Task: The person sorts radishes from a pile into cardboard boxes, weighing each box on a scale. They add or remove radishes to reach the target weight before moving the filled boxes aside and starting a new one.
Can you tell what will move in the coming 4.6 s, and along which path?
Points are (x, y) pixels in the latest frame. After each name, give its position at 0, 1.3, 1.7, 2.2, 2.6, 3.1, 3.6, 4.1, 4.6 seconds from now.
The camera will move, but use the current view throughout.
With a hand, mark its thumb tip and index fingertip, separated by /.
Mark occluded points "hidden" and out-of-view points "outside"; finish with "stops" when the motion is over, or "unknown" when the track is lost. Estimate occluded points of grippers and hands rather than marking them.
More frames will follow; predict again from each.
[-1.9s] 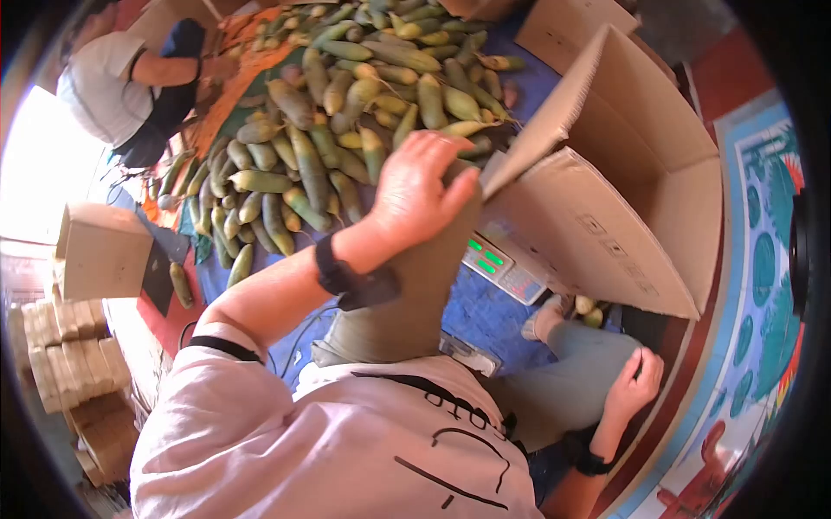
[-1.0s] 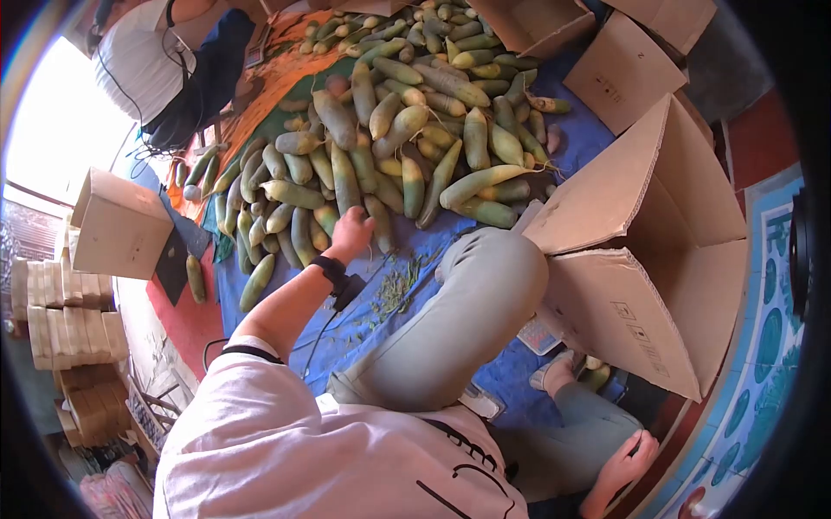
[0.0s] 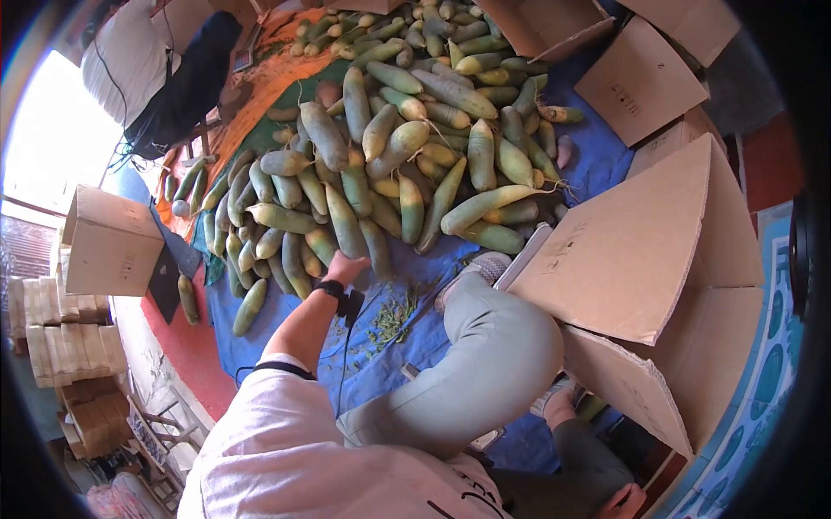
thick green radish: (345, 223) (734, 385) (683, 391) hidden hidden hidden hidden hidden hidden
left hand: (367, 261)/(354, 251) (691, 411)/(721, 321) (685, 393)/(678, 354) (654, 386)/(652, 370) (694, 415)/(724, 411) (556, 354)/(597, 315) (547, 344)/(581, 308) (564, 360)/(595, 326) (419, 237)/(413, 210)

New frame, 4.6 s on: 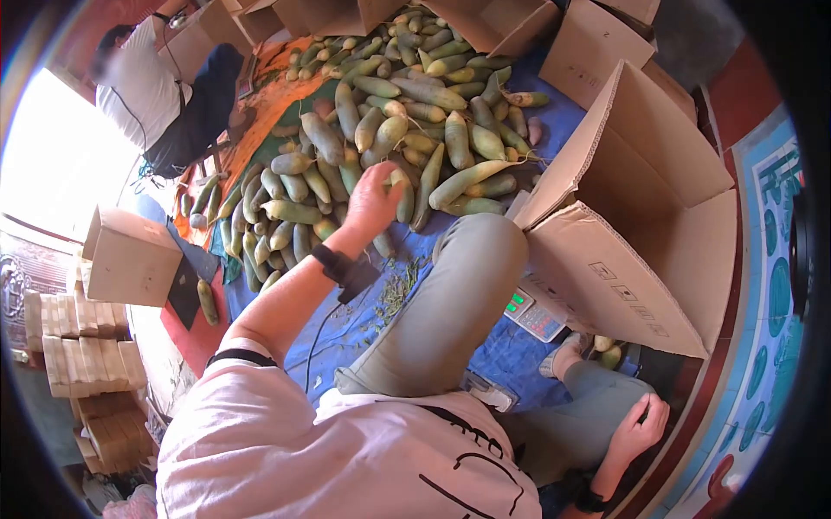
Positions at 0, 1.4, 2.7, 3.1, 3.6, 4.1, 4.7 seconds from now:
yellow-green radish with thin root: (343, 213) (343, 213) (385, 227) (567, 58) (653, 223) hidden hidden
left hand: (400, 185)/(393, 166) (376, 260)/(378, 262) (371, 206)/(380, 210) outside (698, 185)/(694, 203) (647, 217)/(649, 222) (514, 166)/(503, 133)

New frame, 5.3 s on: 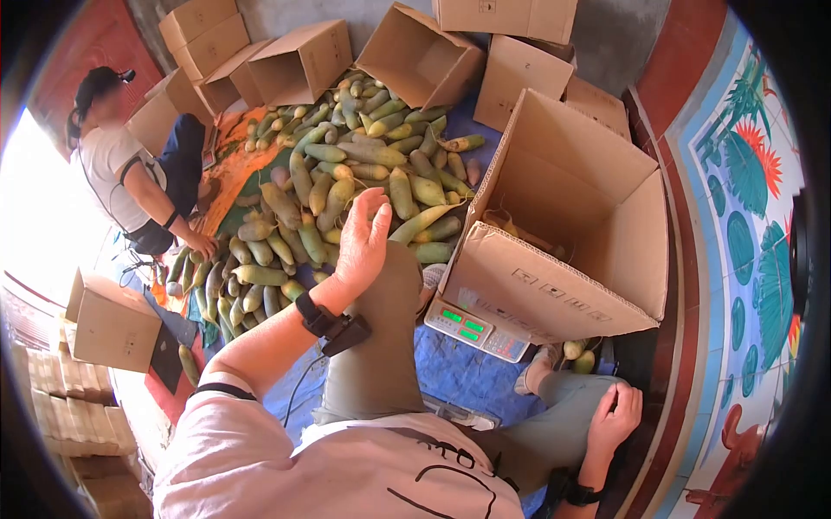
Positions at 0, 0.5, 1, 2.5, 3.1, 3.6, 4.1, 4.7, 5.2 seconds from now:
left hand: (387, 208)/(381, 191) (388, 206)/(385, 194) (402, 207)/(398, 194) (403, 210)/(404, 202) (401, 207)/(409, 201) (374, 255)/(370, 257) (382, 272)/(374, 269) (399, 255)/(385, 246) (422, 258)/(407, 259)

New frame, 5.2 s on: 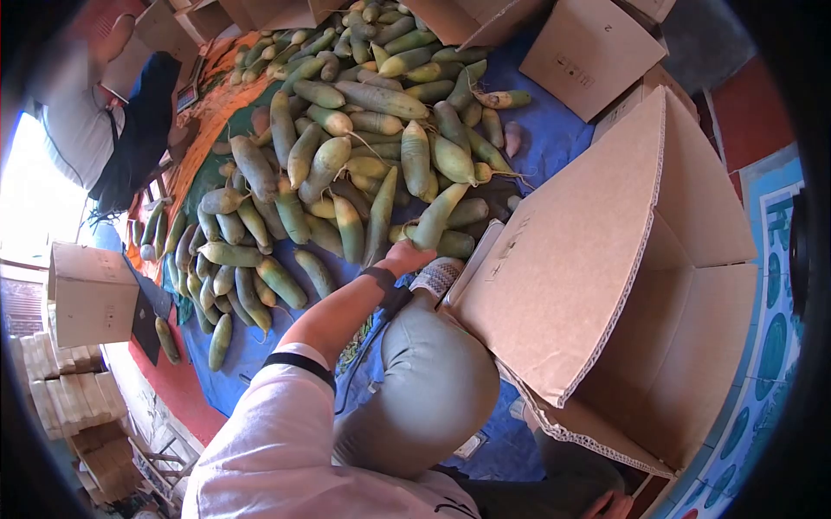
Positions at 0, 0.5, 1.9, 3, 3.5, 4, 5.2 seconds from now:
long curved pale green radish: (436, 215) (429, 200) (412, 137) stops
large green radish: (447, 243) (447, 243) (425, 240) (367, 116) (342, 105) stops
left hand: (433, 255)/(413, 248) (391, 221)/(400, 226) (449, 252)/(465, 230) (367, 114)/(341, 104) (341, 194)/(326, 181) (347, 299)/(346, 289) (299, 386)/(308, 376)
right hand: (614, 488)/(616, 490) (612, 491)/(614, 493) (613, 483)/(621, 481) (616, 483)/(620, 479) (614, 486)/(613, 489) (610, 493)/(611, 495) (608, 507)/(610, 509)

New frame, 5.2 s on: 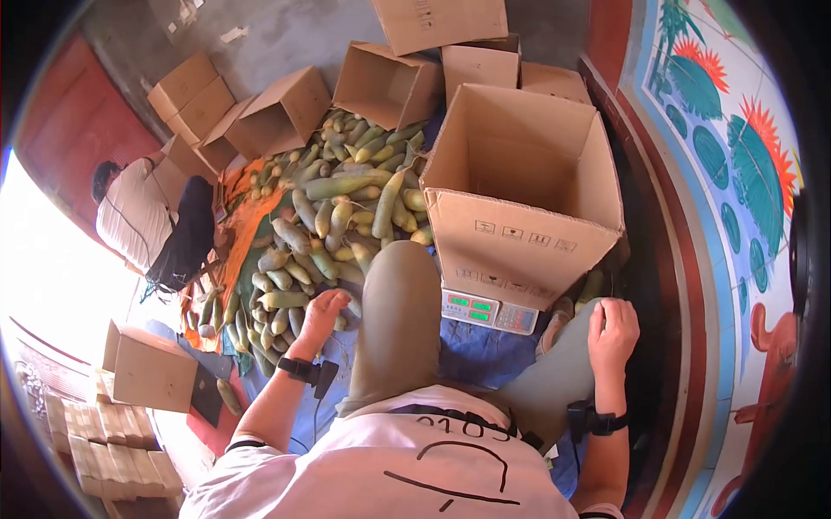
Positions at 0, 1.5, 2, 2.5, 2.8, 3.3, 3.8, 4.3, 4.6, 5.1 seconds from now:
open cardboard box with radishes: (522, 195) (521, 192) (338, 163) (170, 362) (207, 432) (188, 402) stops
left hand: (341, 296)/(347, 299) (423, 173)/(421, 181) (242, 217)/(247, 231) (158, 423)/(163, 431) (207, 495)/(217, 502) (166, 389)/(164, 393) (322, 287)/(316, 283) (413, 306)/(408, 289) (439, 311)/(434, 287) (447, 303)/(443, 272)
right hand: (603, 306)/(605, 305) (615, 200)/(613, 197) (459, 94)/(461, 97) (217, 288)/(221, 287) (232, 283)/(236, 287) (385, 216)/(384, 219) (597, 268)/(594, 265) (631, 295)/(630, 295) (634, 297)/(633, 298) (626, 290)/(626, 289)

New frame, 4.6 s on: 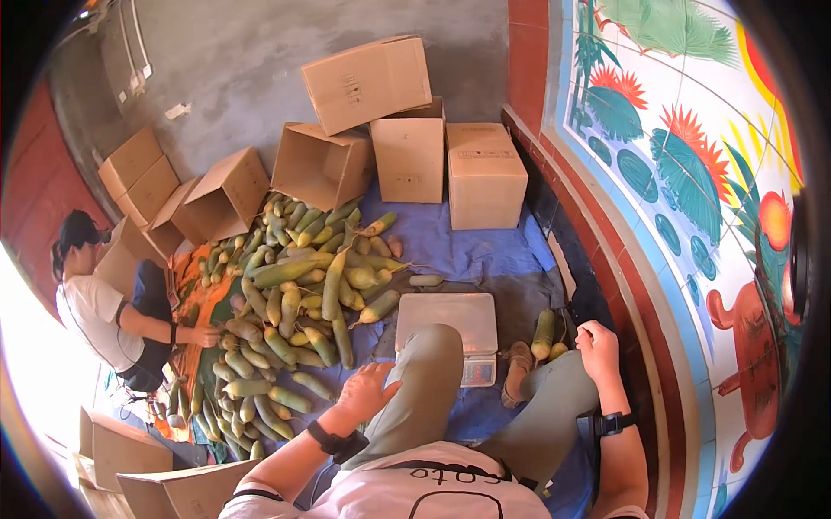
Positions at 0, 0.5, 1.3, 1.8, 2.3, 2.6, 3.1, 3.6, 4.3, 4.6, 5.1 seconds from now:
left hand: (398, 385)/(389, 364) (404, 376)/(395, 348) (420, 342)/(421, 317) (436, 344)/(438, 326) (444, 343)/(444, 332) (451, 342)/(447, 335) (479, 346)/(473, 341) (487, 351)/(481, 346) (484, 349)/(479, 344) (485, 349)/(478, 344) (478, 346)/(470, 341)
right hand: (581, 331)/(581, 331) (572, 327)/(572, 326) (549, 324)/(551, 324) (551, 340)/(554, 344) (570, 351)/(573, 356) (592, 386)/(595, 387) unknown

